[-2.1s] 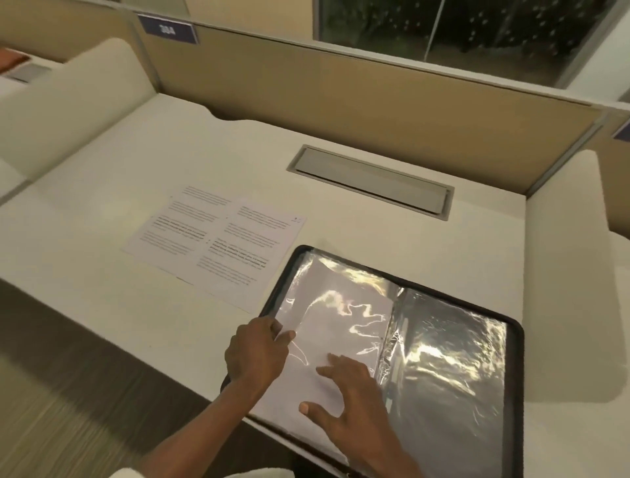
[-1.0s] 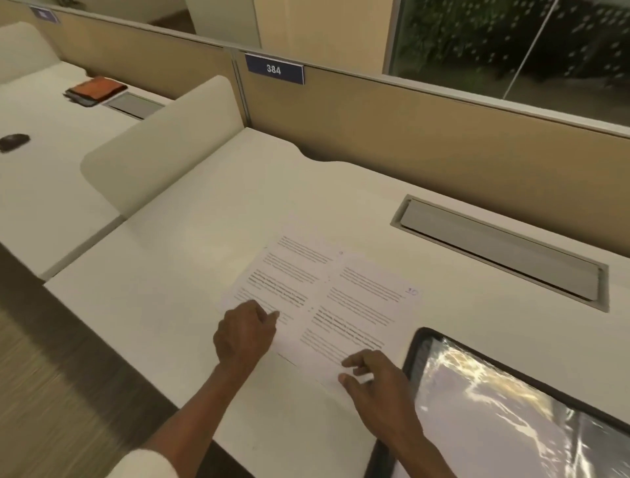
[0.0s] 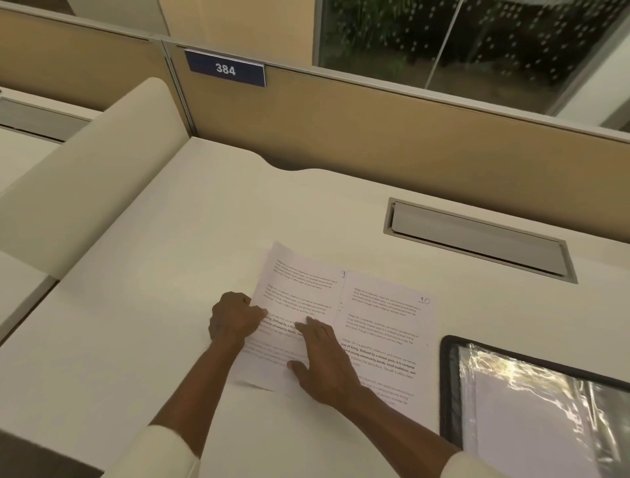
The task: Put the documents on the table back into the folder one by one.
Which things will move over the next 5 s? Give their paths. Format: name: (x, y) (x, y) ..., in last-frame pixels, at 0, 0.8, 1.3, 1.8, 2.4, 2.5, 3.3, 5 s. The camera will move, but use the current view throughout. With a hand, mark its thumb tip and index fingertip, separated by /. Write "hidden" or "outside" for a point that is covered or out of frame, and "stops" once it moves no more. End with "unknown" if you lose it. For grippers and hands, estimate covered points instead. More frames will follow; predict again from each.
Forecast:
printed sheet numbered 9: (290, 320) (348, 373) outside outside outside outside outside hidden
clear plastic folder sleeve: (612, 434) (612, 434) (612, 434) (612, 434) (612, 434) (612, 434) outside outside
left hand: (267, 312)/(253, 317) (315, 374)/(310, 367) outside/(527, 464) outside outside outside outside outside
right hand: (290, 358)/(299, 318) (384, 381)/(392, 359) outside outside outside outside outside unknown

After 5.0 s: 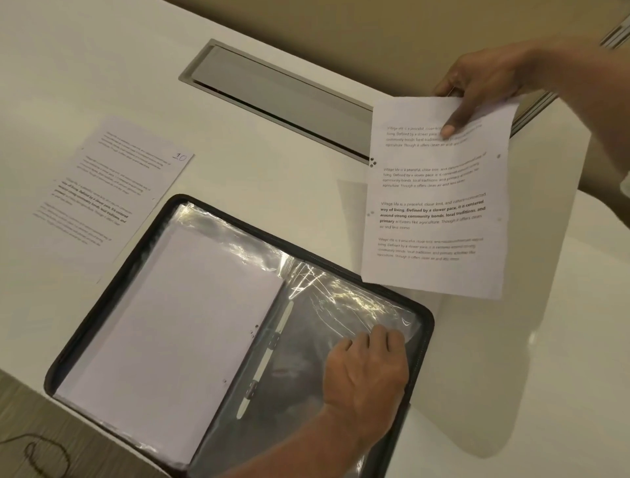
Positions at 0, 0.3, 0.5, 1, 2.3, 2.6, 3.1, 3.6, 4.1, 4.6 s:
printed sheet numbered 9: hidden (416, 216) (390, 217) (369, 219) (347, 333) (340, 351) (331, 371) (322, 393) (324, 398) (329, 404)
clear plastic folder sleeve: (305, 379) (305, 378) (305, 378) (325, 393) (325, 393) (325, 393) (325, 393) (325, 393) (325, 393) (320, 396)
left hand: (376, 359)/(385, 359) (377, 358)/(386, 355) (380, 357)/(385, 355) (353, 263)/(334, 260) (323, 246)/(324, 235) (329, 251)/(325, 246) (324, 267)/(320, 256) (320, 274)/(312, 270) (357, 345)/(325, 299) (374, 368)/(353, 351)

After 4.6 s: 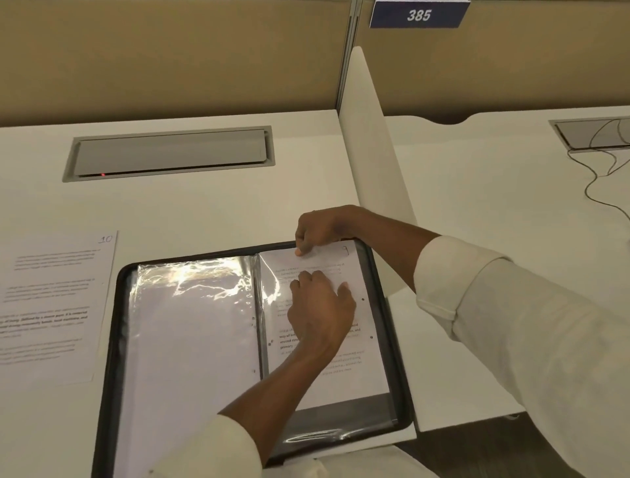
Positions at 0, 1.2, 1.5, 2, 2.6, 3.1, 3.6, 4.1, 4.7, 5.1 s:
printed sheet numbered 9: (335, 330) (301, 168) (299, 141) (316, 158) (288, 193) (288, 207) (290, 210) (291, 206) (285, 209) (294, 216)
clear plastic folder sleeve: (333, 350) (322, 343) (322, 345) (317, 347) (320, 347) stops
left hand: (345, 281)/(327, 283) (344, 266)/(334, 282) (344, 263)/(333, 275) (352, 287)/(337, 288) (349, 279)/(338, 282) (347, 246)/(330, 276) (239, 200)/(222, 209) (257, 205)/(244, 207) (251, 212)/(244, 210) (257, 212)/(252, 210)
right hand: (295, 251)/(312, 251) (314, 116)/(317, 105) (312, 86)/(316, 77) (304, 101)/(302, 99) (286, 142)/(283, 136) (278, 155)/(286, 146) (288, 164)/(300, 167) (294, 153)/(305, 159) (323, 216)/(332, 206) (322, 226)/(337, 221)

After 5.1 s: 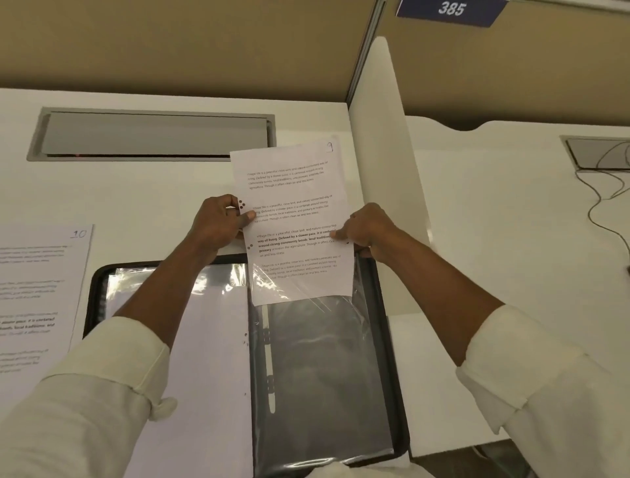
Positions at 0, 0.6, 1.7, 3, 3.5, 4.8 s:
printed sheet numbered 9: (296, 224) (296, 229) (303, 239) (308, 290) (310, 298) (314, 342)
clear plastic folder sleeve: (320, 365) (319, 368) (322, 365) (319, 352) stops
left hand: (255, 215)/(249, 213) (256, 221)/(252, 215) (260, 230)/(257, 222) (253, 233)/(250, 221) (258, 226)/(255, 228) (235, 312)/(200, 280)
right hand: (326, 238)/(342, 232) (319, 291)/(348, 271) (351, 258)/(360, 260) (340, 211)/(348, 210) (340, 217)/(330, 212) (277, 274)/(281, 265)

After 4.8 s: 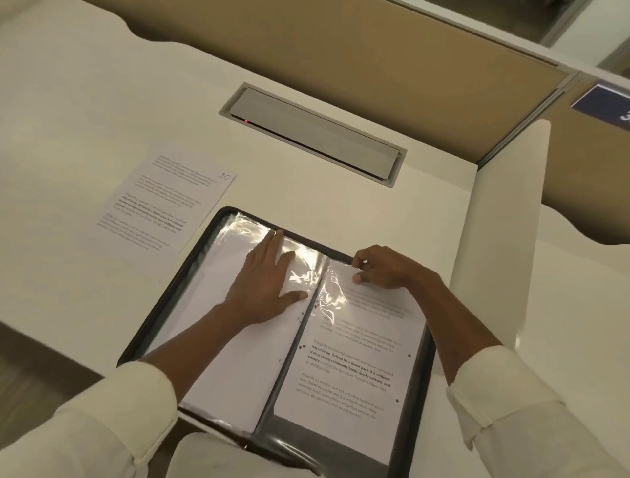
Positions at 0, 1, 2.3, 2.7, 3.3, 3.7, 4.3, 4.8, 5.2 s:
printed sheet numbered 9: (354, 355) (349, 382) (350, 386) (345, 389) (290, 373) (235, 334) (226, 319) stops
clear plastic folder sleeve: (349, 365) (349, 365) (349, 365) (348, 374) (293, 351) (241, 321) (228, 309) stops
left hand: (305, 290)/(290, 252) (292, 312)/(277, 266) (291, 315)/(276, 267) (305, 337)/(296, 324) (324, 390)/(305, 358) (174, 325)/(166, 325) (143, 278)/(123, 293) (118, 192)/(101, 193) (137, 191)/(113, 194)
right hand: (351, 279)/(358, 274) (363, 311)/(372, 301) (380, 312)/(399, 293) (371, 359)/(393, 349) (294, 441)/(292, 356) (207, 407)/(224, 341) (204, 315)/(211, 306) (162, 218)/(191, 213) (168, 227)/(204, 214)

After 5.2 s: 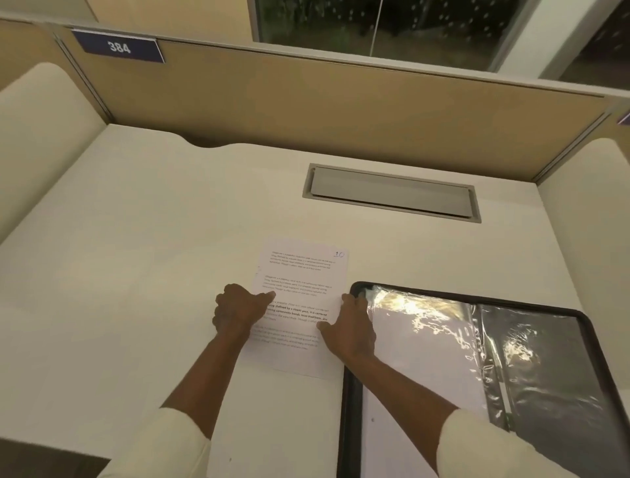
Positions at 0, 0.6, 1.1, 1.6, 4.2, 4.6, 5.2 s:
printed sheet numbered 10: (295, 304) (291, 298) (381, 349) (509, 409) hidden hidden hidden
left hand: (275, 292)/(243, 300) (266, 303)/(261, 291) (364, 352)/(359, 333) (492, 406)/(488, 382) unknown
right hand: (321, 319)/(344, 296) (324, 306)/(345, 294) (427, 366)/(428, 357) (579, 415)/(577, 402) unknown

